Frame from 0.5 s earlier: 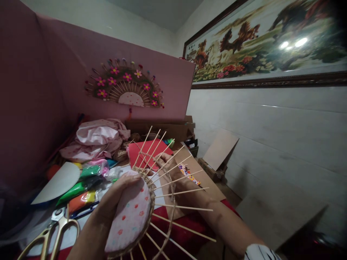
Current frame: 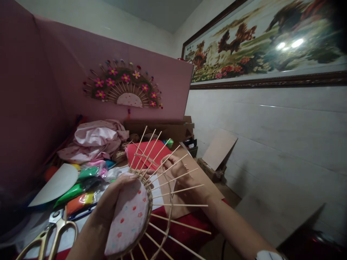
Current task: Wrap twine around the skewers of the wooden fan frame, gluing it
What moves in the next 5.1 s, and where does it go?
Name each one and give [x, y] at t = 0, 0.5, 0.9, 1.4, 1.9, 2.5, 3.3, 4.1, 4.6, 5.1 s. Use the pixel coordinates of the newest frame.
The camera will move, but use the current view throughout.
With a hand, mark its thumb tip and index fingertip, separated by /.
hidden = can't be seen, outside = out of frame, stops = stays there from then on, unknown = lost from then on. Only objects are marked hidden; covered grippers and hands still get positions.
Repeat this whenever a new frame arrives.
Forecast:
floral-patterned hot glue gun: [179, 175] [179, 175] [179, 175] [179, 175] [184, 173] [212, 156] [183, 174] stops
left hand: [141, 179]/[140, 178] [138, 178]/[142, 171] [142, 175]/[149, 165] [143, 176]/[151, 167] [139, 174]/[147, 164] [144, 174]/[152, 169] [150, 178]/[156, 173] stops

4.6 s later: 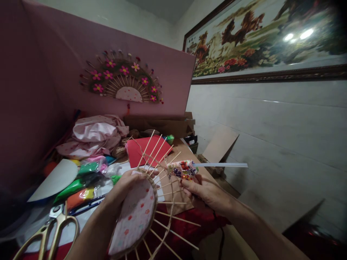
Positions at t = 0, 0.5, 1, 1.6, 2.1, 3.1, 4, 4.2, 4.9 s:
wooden skewer fan frame with dotted fabric base: [151, 205] [151, 206] [152, 205] [151, 206] [151, 206] [144, 205] [146, 210] stops
left hand: [150, 175]/[157, 170] [151, 176]/[157, 172] [149, 175]/[157, 172] [150, 175]/[157, 171] [150, 175]/[157, 171] [137, 172]/[150, 168] [144, 178]/[157, 177] stops
right hand: [182, 180]/[188, 194] [183, 179]/[188, 192] [185, 177]/[190, 192] [183, 179]/[189, 193] [181, 181]/[188, 193] [184, 170]/[185, 165] [168, 167]/[170, 166] [167, 166]/[168, 166] [162, 169]/[164, 169]

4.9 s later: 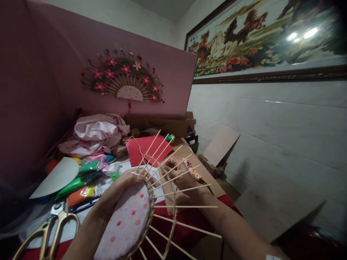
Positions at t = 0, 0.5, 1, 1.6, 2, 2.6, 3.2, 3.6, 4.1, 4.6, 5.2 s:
wooden skewer fan frame with dotted fabric base: [147, 209] [147, 209] [146, 211] [147, 212] [148, 213] [157, 210] [147, 200] [145, 200] [145, 204] [144, 206] [144, 206]
jute twine: [164, 168] [165, 169] [170, 155] [173, 152] [173, 152] [171, 158] [165, 165] [161, 166] [160, 167] [158, 169] [157, 169]
floral-patterned hot glue gun: [192, 170] [192, 170] [192, 170] [192, 170] [192, 170] [192, 170] [188, 166] [192, 161] [201, 155] [169, 162] [166, 162]
left hand: [145, 179]/[157, 175] [145, 178]/[155, 180] [143, 179]/[155, 181] [145, 180]/[154, 183] [148, 181]/[155, 181] [157, 173]/[163, 166] [149, 167]/[154, 165] [146, 169]/[151, 168] [147, 175]/[152, 171] stops
right hand: [162, 168]/[165, 169] [164, 167]/[166, 167] [173, 147]/[176, 148] [180, 136]/[180, 138] [174, 137]/[174, 140] [165, 144]/[166, 148] [184, 173]/[186, 164] [191, 166]/[190, 159] [199, 161]/[191, 164] [168, 170]/[178, 183] [166, 169]/[176, 183]

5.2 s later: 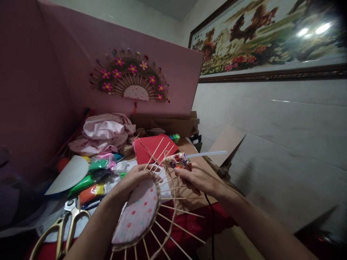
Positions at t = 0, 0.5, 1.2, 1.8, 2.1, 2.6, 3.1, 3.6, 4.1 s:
floral-patterned hot glue gun: [179, 162] [178, 162] [178, 162] [179, 162] [180, 162] [180, 162] [179, 162] [200, 156] [184, 167]
right hand: [176, 169]/[185, 182] [175, 170]/[185, 182] [175, 170]/[184, 183] [176, 169]/[185, 182] [177, 169]/[185, 182] [177, 169]/[185, 183] [177, 169]/[186, 183] [197, 158]/[196, 159] [184, 162]/[181, 155]

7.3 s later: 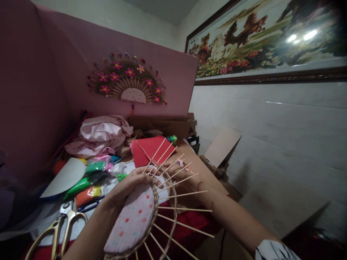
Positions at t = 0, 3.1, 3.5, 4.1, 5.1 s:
left hand: [154, 180]/[161, 173] [156, 172]/[160, 173] [155, 172]/[158, 172] [151, 171]/[156, 171] [151, 171]/[155, 170]

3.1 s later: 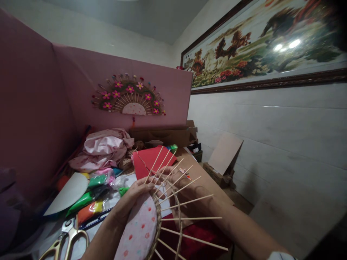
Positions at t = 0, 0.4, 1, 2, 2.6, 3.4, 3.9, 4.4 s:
wooden skewer fan frame with dotted fabric base: [155, 222] [154, 223] [152, 223] [151, 222] [153, 228] [154, 228] [155, 228] [156, 230]
jute twine: [165, 180] [165, 179] [163, 179] [164, 180] [165, 181] [164, 172] [165, 166] [163, 172]
right hand: [160, 175]/[158, 173] [160, 173]/[162, 169] [166, 170]/[164, 167] [187, 175]/[187, 172] [164, 178]/[162, 174] [170, 152]/[168, 149] [170, 142]/[169, 138] [157, 160]/[155, 158]

